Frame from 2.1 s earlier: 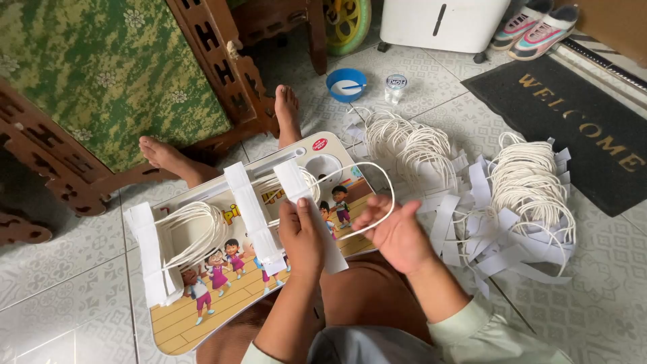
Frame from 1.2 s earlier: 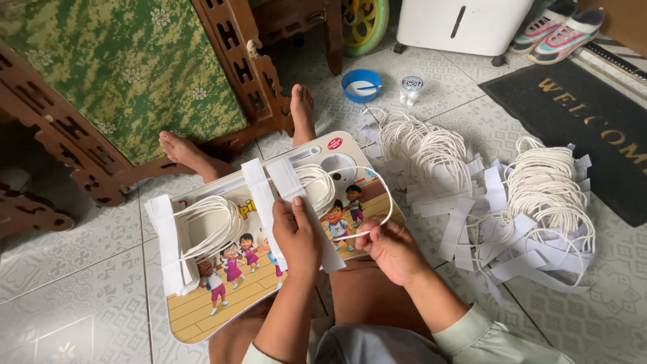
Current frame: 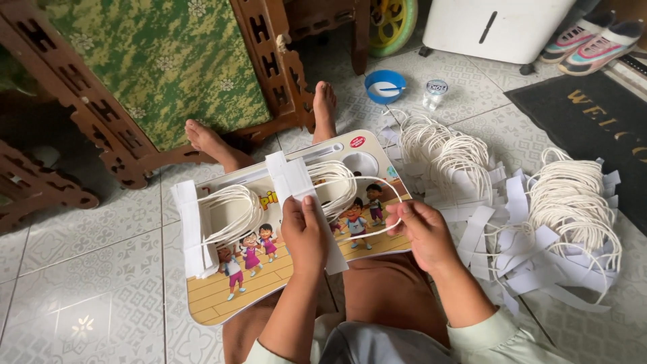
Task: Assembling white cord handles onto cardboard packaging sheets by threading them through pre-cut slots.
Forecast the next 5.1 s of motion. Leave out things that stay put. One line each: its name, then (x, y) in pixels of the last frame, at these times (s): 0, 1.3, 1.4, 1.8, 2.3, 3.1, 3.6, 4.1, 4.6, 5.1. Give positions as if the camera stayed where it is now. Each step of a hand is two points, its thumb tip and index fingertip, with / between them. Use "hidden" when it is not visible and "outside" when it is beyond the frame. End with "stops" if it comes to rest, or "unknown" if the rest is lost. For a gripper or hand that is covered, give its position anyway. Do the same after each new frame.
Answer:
white cord handle with paper strip: (318, 210) (322, 196) (320, 194) (301, 185) (290, 194) (290, 197) (290, 199) (290, 202) (292, 202) (287, 194)
left hand: (310, 197)/(316, 207) (324, 226)/(324, 225) (325, 225)/(323, 222) (305, 224)/(288, 207) (292, 221)/(282, 211) (287, 223)/(278, 212) (286, 225)/(277, 214) (295, 226)/(276, 214) (295, 223)/(273, 198) (300, 228)/(297, 203)
right hand: (402, 205)/(390, 203) (312, 153)/(322, 157) (311, 150)/(319, 154) (295, 142)/(290, 127) (268, 153)/(269, 131) (278, 162)/(274, 150) (277, 164)/(272, 150) (278, 166)/(273, 154) (279, 170)/(276, 157) (326, 157)/(324, 153)

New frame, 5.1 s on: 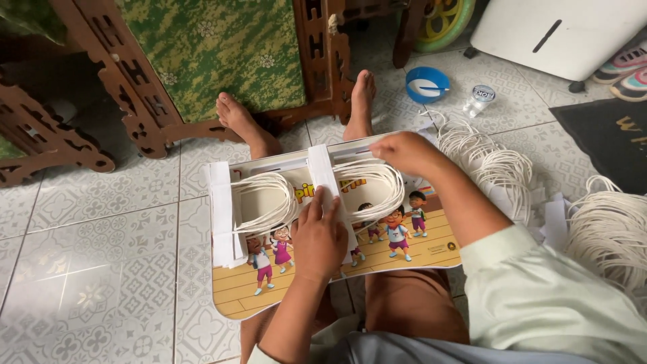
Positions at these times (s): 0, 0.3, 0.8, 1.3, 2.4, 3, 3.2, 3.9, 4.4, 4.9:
white cord handle with paper strip: hidden hidden hidden hidden (516, 215) (519, 214) (529, 219) (463, 210) (398, 240) (376, 237)
left hand: (340, 228)/(338, 200) (341, 229)/(338, 201) (341, 228)/(341, 200) (338, 228)/(339, 197) (497, 243)/(479, 223) (494, 243)/(474, 223) (501, 233)/(493, 223) (467, 210)/(470, 207) (394, 231)/(399, 231) (378, 220)/(379, 229)
right hand: (378, 156)/(374, 151) (386, 172)/(381, 162) (390, 172)/(383, 159) (410, 175)/(410, 161) (545, 202)/(548, 195) (543, 206)/(544, 200) (578, 201)/(579, 194) (535, 228)/(536, 221) (440, 221)/(451, 198) (406, 222)/(410, 219)

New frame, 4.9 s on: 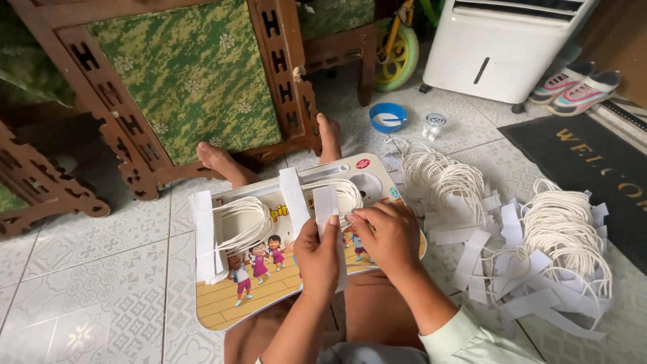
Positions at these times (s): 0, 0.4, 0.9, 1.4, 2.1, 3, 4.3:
white cord handle with paper strip: (331, 233) (329, 232) (326, 236) (319, 244) (311, 247) (325, 238) (285, 218)
left hand: (332, 219)/(334, 227) (326, 221)/(328, 225) (320, 224)/(320, 228) (312, 222)/(315, 229) (295, 221)/(297, 230) (308, 225)/(315, 238) (284, 222)/(287, 236)
right hand: (351, 216)/(354, 214) (359, 210)/(358, 203) (380, 208)/(378, 207) (386, 217)/(388, 216) (387, 229)/(380, 228) (397, 234)/(381, 249) (344, 286)/(350, 293)

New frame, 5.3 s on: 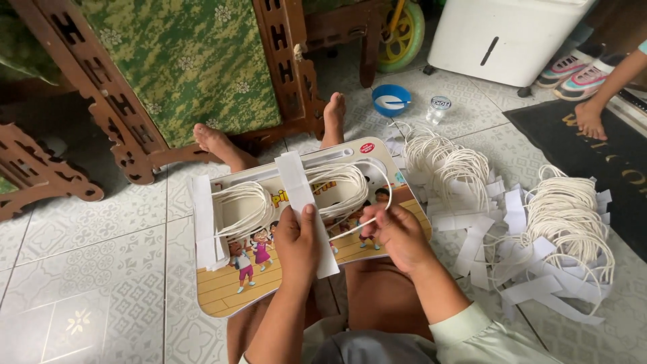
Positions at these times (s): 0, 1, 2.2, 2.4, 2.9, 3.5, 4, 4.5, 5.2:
white cord handle with paper strip: (311, 212) (284, 214) (173, 214) (171, 214) (180, 218) (190, 216) (197, 215) (202, 213) (209, 216)
left hand: (307, 206)/(310, 222) (307, 234)/(299, 251) (205, 236)/(183, 236) (210, 238)/(184, 237) (205, 225)/(181, 225) (209, 207)/(178, 196) (217, 213)/(187, 192) (214, 216)/(201, 187) (217, 217)/(219, 203)
right hand: (380, 212)/(367, 210) (300, 167)/(300, 164) (199, 183)/(195, 175) (190, 182)/(184, 174) (193, 186)/(191, 171) (212, 197)/(205, 181) (230, 198)/(229, 187) (226, 191)/(232, 193) (252, 191)/(253, 189)

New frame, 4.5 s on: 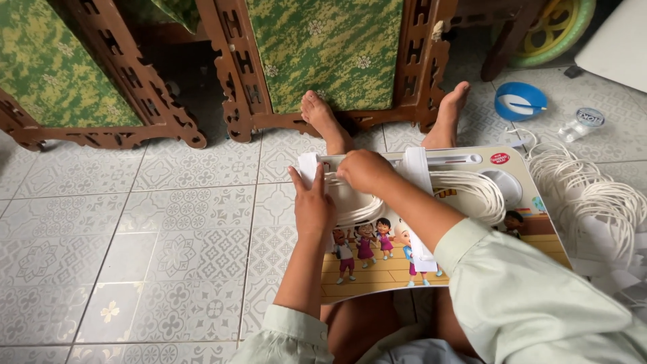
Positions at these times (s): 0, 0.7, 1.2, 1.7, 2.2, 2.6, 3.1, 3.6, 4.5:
left hand: (325, 198)/(318, 165) (326, 198)/(330, 185) (327, 200)/(333, 185) (327, 201)/(332, 187) (328, 203)/(318, 174) (324, 202)/(304, 169) (345, 191)/(321, 158) outside (589, 275)/(562, 253)
right hand: (339, 174)/(343, 177) (364, 179)/(365, 177) (356, 220)/(364, 215) (358, 215)/(363, 216) (355, 202)/(354, 182) (359, 205)/(364, 177) (399, 217)/(399, 193) outside (629, 256)/(633, 250)

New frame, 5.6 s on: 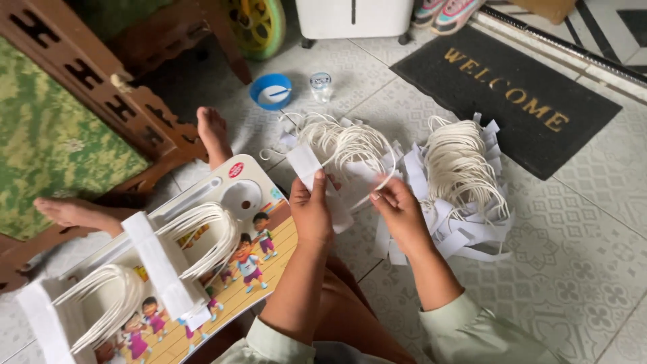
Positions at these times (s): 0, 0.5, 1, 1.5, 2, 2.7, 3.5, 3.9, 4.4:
white cord handle with paper strip: (323, 187) (324, 200) (285, 231) (279, 235) (270, 241) (247, 237) (253, 243) (240, 245) (239, 261)
left hand: (319, 172)/(318, 175) (331, 201)/(332, 210) (279, 223)/(282, 226) (266, 225)/(268, 226) (258, 228)/(264, 231) (243, 237)/(250, 240) (255, 256)/(255, 258) (244, 263)/(244, 263) (243, 260)/(246, 256)
right hand: (372, 195)/(375, 179) (336, 192)/(335, 189) (344, 200)/(344, 197) (344, 209)/(346, 209) (345, 207)/(335, 210) (323, 242)/(309, 227) (290, 286)/(287, 288) (278, 296)/(277, 311) (285, 281)/(280, 279)

